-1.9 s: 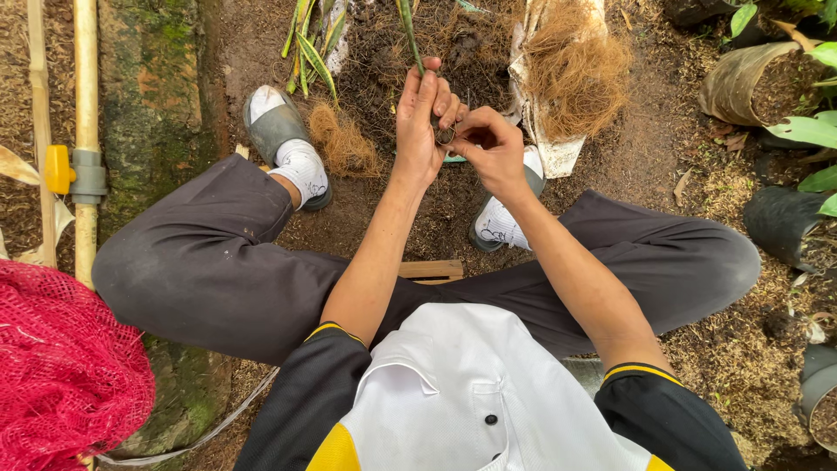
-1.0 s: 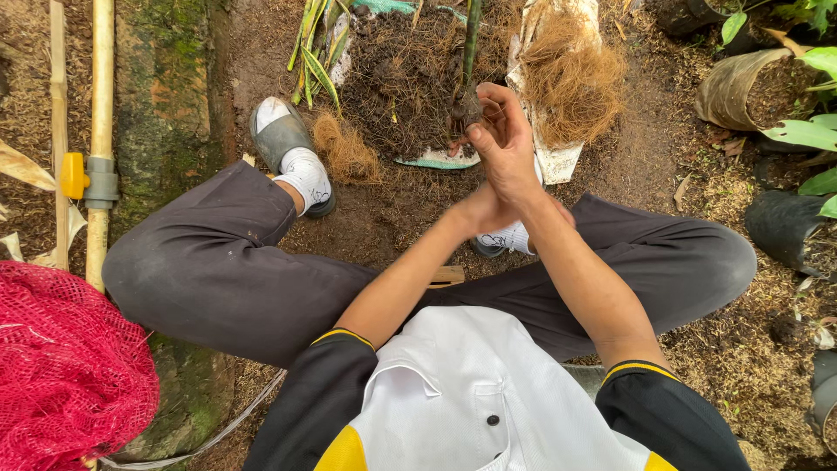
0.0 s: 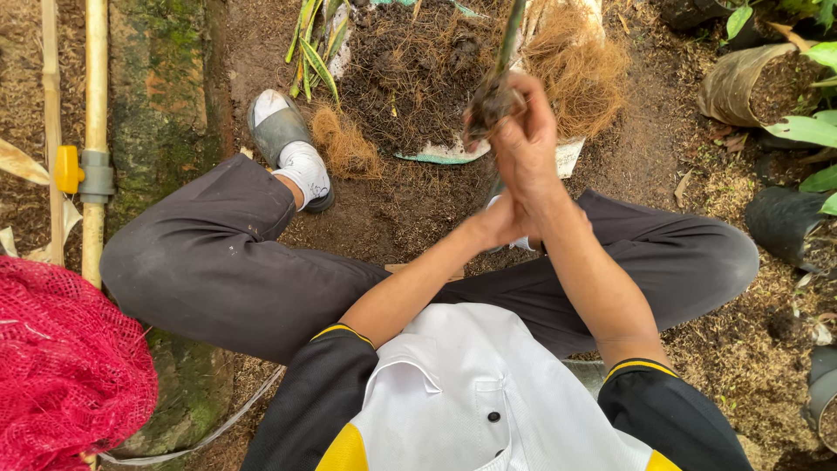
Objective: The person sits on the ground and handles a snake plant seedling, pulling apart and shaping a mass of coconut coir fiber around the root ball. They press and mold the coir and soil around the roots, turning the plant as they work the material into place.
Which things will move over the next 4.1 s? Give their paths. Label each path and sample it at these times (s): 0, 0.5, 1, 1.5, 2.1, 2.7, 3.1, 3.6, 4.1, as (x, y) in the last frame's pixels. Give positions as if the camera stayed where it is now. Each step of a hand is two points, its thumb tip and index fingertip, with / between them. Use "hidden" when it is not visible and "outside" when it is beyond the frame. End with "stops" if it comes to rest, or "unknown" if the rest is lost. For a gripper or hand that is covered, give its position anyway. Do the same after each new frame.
snake plant seedling with root ball: (497, 89) (600, 56) (584, 67) (466, 83) (428, 78) (403, 84) (405, 107) (408, 117) (420, 103)
dark clump of soil: (463, 55) (463, 55) (463, 55) (463, 55) (463, 55) (463, 55) (463, 55) (463, 48) (477, 67)
left hand: (540, 176)/(567, 206) (534, 171)/(580, 201) (440, 92)/(497, 108) (463, 89)/(466, 68) (425, 74)/(438, 76) (412, 76)/(426, 84) (416, 97)/(428, 104) (421, 110)/(432, 119) (432, 89)/(445, 97)
right hand: (507, 116)/(508, 80) (608, 84)/(580, 72) (587, 97)/(568, 72) (467, 120)/(480, 86) (452, 132)/(463, 95) (501, 118)/(498, 112) (469, 111)/(470, 109) (461, 62)/(479, 40) (488, 66)/(483, 52)

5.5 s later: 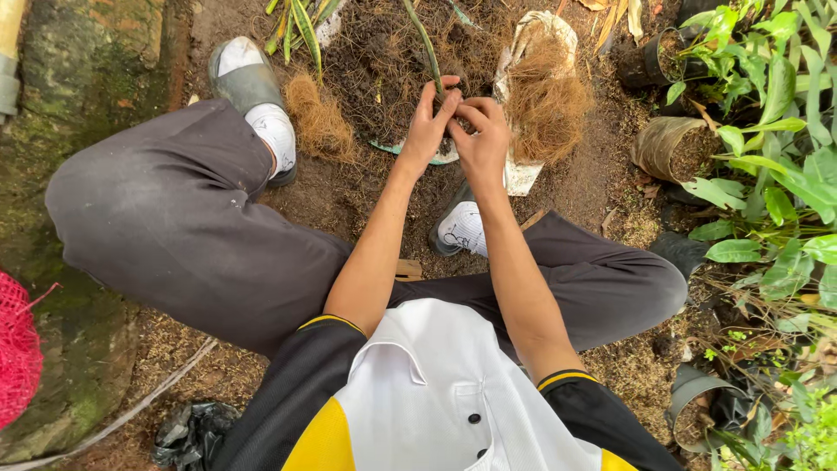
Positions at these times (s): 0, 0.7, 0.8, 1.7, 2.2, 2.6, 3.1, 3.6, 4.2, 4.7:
snake plant seedling with root ball: (441, 94) (447, 92) (451, 93) (449, 97) (447, 97) (457, 105) (476, 103) (534, 108) (543, 113) (556, 113)
left hand: (461, 79)/(463, 65) (457, 80)/(473, 59) (460, 89)/(472, 63) (468, 111)/(470, 83) (476, 100)/(471, 73) (483, 103)/(484, 91) (482, 133)/(486, 65) (461, 99)/(471, 84) (459, 104)/(472, 94) (464, 109)/(475, 99)
right hand: (449, 118)/(453, 106) (487, 91)/(472, 85) (494, 88)/(476, 84) (499, 88)/(483, 85) (505, 87)/(490, 83) (503, 88)/(489, 83) (471, 96)/(471, 80) (523, 81)/(519, 115) (562, 81)/(543, 103) (587, 86)/(564, 85)

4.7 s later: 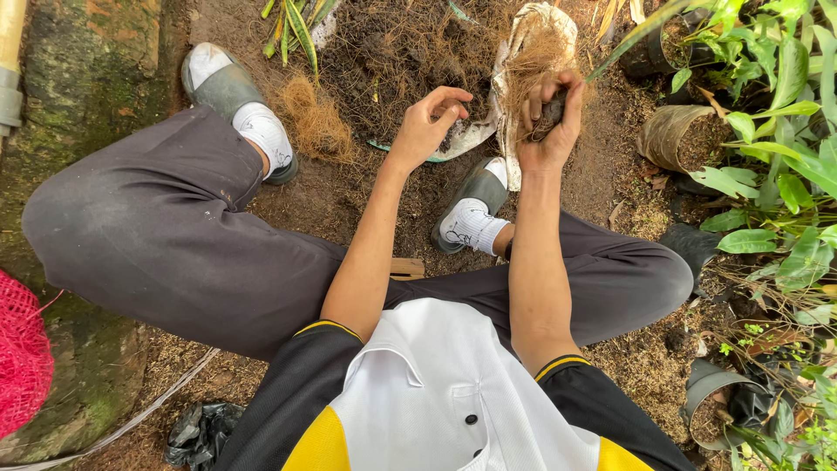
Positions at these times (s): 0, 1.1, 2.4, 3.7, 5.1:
snake plant seedling with root ball: (556, 105) (565, 104) (511, 89) (510, 87) (501, 104)
left hand: (462, 105)/(474, 94) (463, 107)/(474, 95) (491, 106)/(488, 87) (488, 102)/(480, 84) (481, 96)/(473, 63)
right hand: (587, 77)/(564, 76) (591, 79)/(570, 77) (519, 89)/(522, 64) (514, 95)/(521, 69) (511, 96)/(513, 84)

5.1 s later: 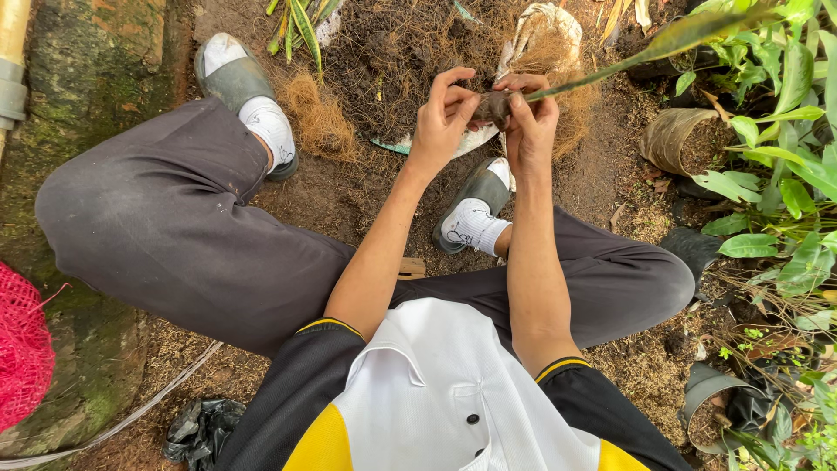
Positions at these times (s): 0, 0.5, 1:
left hand: (485, 97)/(478, 63) (485, 98)/(487, 73) (496, 116)/(487, 70)

